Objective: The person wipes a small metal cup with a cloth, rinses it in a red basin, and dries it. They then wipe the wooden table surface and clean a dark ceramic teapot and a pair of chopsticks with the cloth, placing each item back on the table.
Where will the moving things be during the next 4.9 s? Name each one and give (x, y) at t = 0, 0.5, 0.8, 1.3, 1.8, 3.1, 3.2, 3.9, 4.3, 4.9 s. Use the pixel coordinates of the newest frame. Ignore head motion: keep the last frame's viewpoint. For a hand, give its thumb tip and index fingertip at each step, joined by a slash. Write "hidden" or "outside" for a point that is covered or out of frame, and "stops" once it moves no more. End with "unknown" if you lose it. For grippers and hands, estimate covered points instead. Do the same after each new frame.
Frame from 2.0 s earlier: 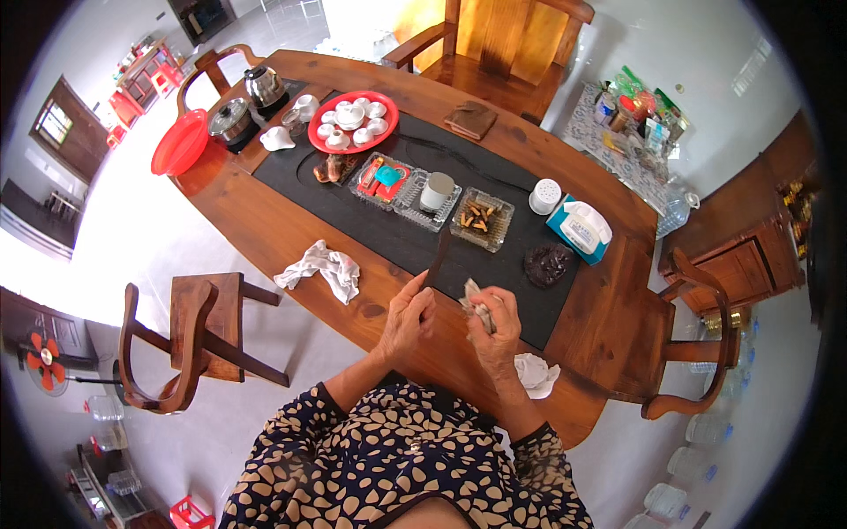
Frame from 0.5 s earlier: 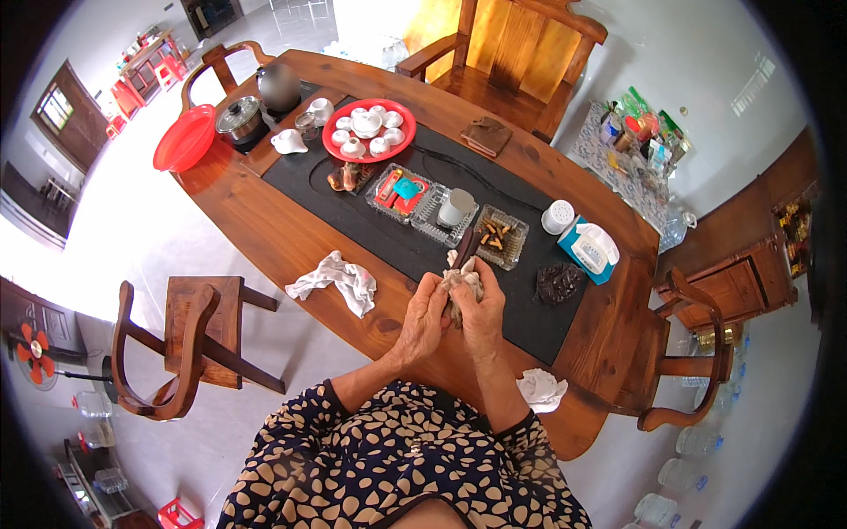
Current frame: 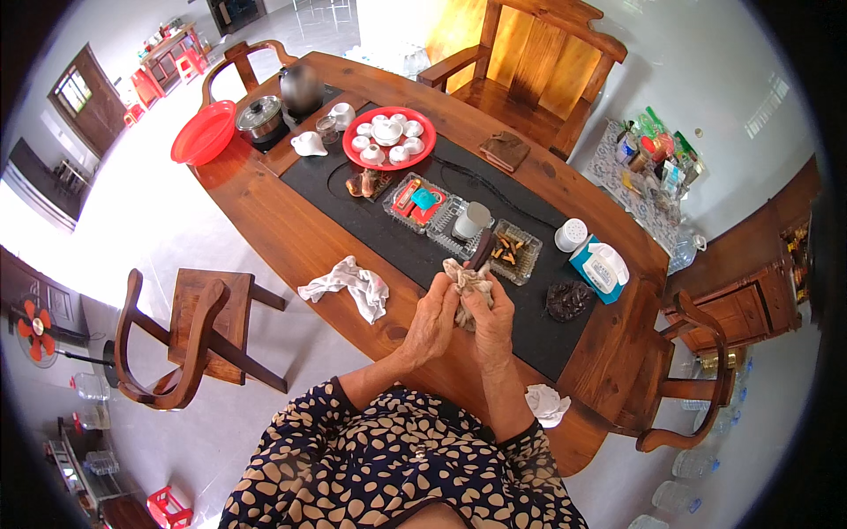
dark wooden tea tongs: (467, 268) (477, 283) (477, 290) (455, 281) (444, 281) (463, 318) (461, 317) (450, 297) (451, 312) (438, 298)
small beige cloth: (468, 284) (492, 269) (476, 286) (462, 294) (460, 304) (476, 293) (469, 307) (450, 328) (457, 285) (444, 361)
left hand: (458, 289)/(456, 293) (471, 312)/(461, 313) (460, 311)/(456, 300) (456, 254)/(458, 263) (459, 273)/(457, 271) (458, 283)/(477, 274) (456, 283)/(476, 274) (442, 271)/(449, 255) (450, 275)/(464, 264) (429, 266)/(443, 258)
right hand: (470, 286)/(471, 266) (486, 266)/(495, 252) (469, 286)/(475, 273) (464, 287)/(474, 279) (464, 309)/(470, 299) (473, 305)/(473, 275) (474, 316)/(470, 288) (452, 345)/(447, 324) (456, 293)/(461, 269) (450, 365)/(443, 341)

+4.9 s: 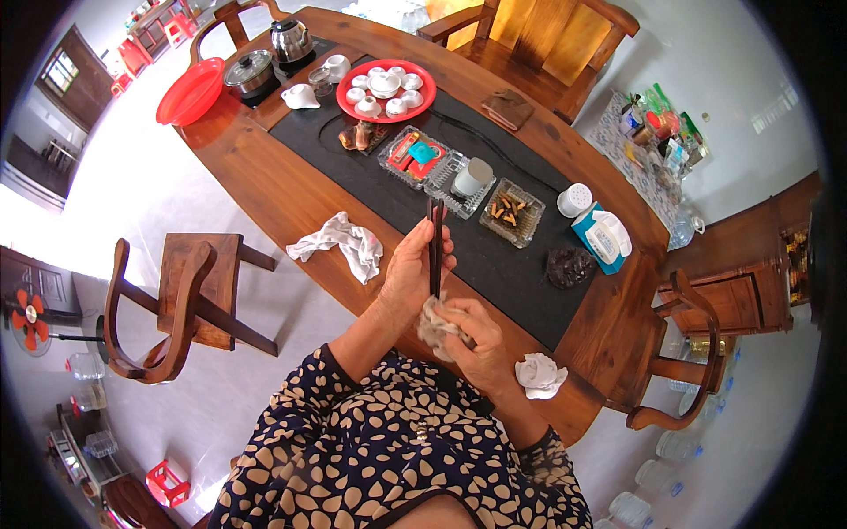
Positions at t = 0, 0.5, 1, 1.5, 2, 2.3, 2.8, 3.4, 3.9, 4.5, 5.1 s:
dark wooden tea tongs: (435, 258) (447, 269) (447, 267) (437, 249) (471, 284) (467, 279) (477, 280) (480, 283) (474, 290) (477, 278) (485, 262)
small beige cloth: (442, 327) (454, 281) (446, 318) (488, 314) (489, 282) (482, 284) (518, 262) (518, 271) (497, 277) (508, 254) (501, 267)
left hand: (427, 223)/(442, 214) (444, 233)/(459, 221) (444, 231)/(460, 223) (442, 245)/(454, 233) (465, 293)/(463, 300) (462, 286)/(461, 295) (468, 291)/(469, 294) (473, 305)/(472, 297) (471, 304)/(472, 287) (470, 296)/(472, 279) (472, 268)/(481, 266)
right hand: (449, 331)/(442, 305) (441, 286)/(455, 270) (443, 314)/(444, 305) (494, 302)/(485, 293) (484, 270)/(493, 254) (477, 278)/(476, 261) (524, 250)/(521, 237) (521, 260)/(517, 250) (495, 269)/(509, 257) (512, 243)/(515, 235) (496, 265)/(503, 252)

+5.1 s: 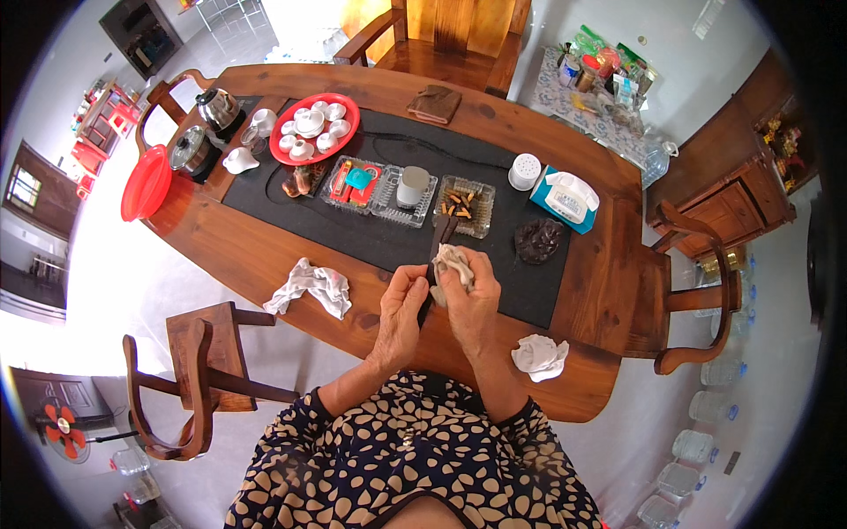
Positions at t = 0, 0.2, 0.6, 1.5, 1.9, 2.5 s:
dark wooden tea tongs: (434, 270) (437, 265) (445, 255) (404, 228) (400, 227) (391, 242)
small beige cloth: (451, 270) (449, 278) (445, 303) (400, 279) (434, 209) (392, 289)
left hand: (422, 279)/(432, 274) (426, 267)/(437, 266) (433, 247)/(440, 242) (394, 218)/(407, 209) (394, 215)/(408, 206) (383, 225)/(398, 220)
right hand: (446, 270)/(450, 255) (444, 279)/(450, 261) (440, 307)/(444, 284) (402, 284)/(395, 261) (428, 218)/(430, 196) (393, 296)/(389, 265)

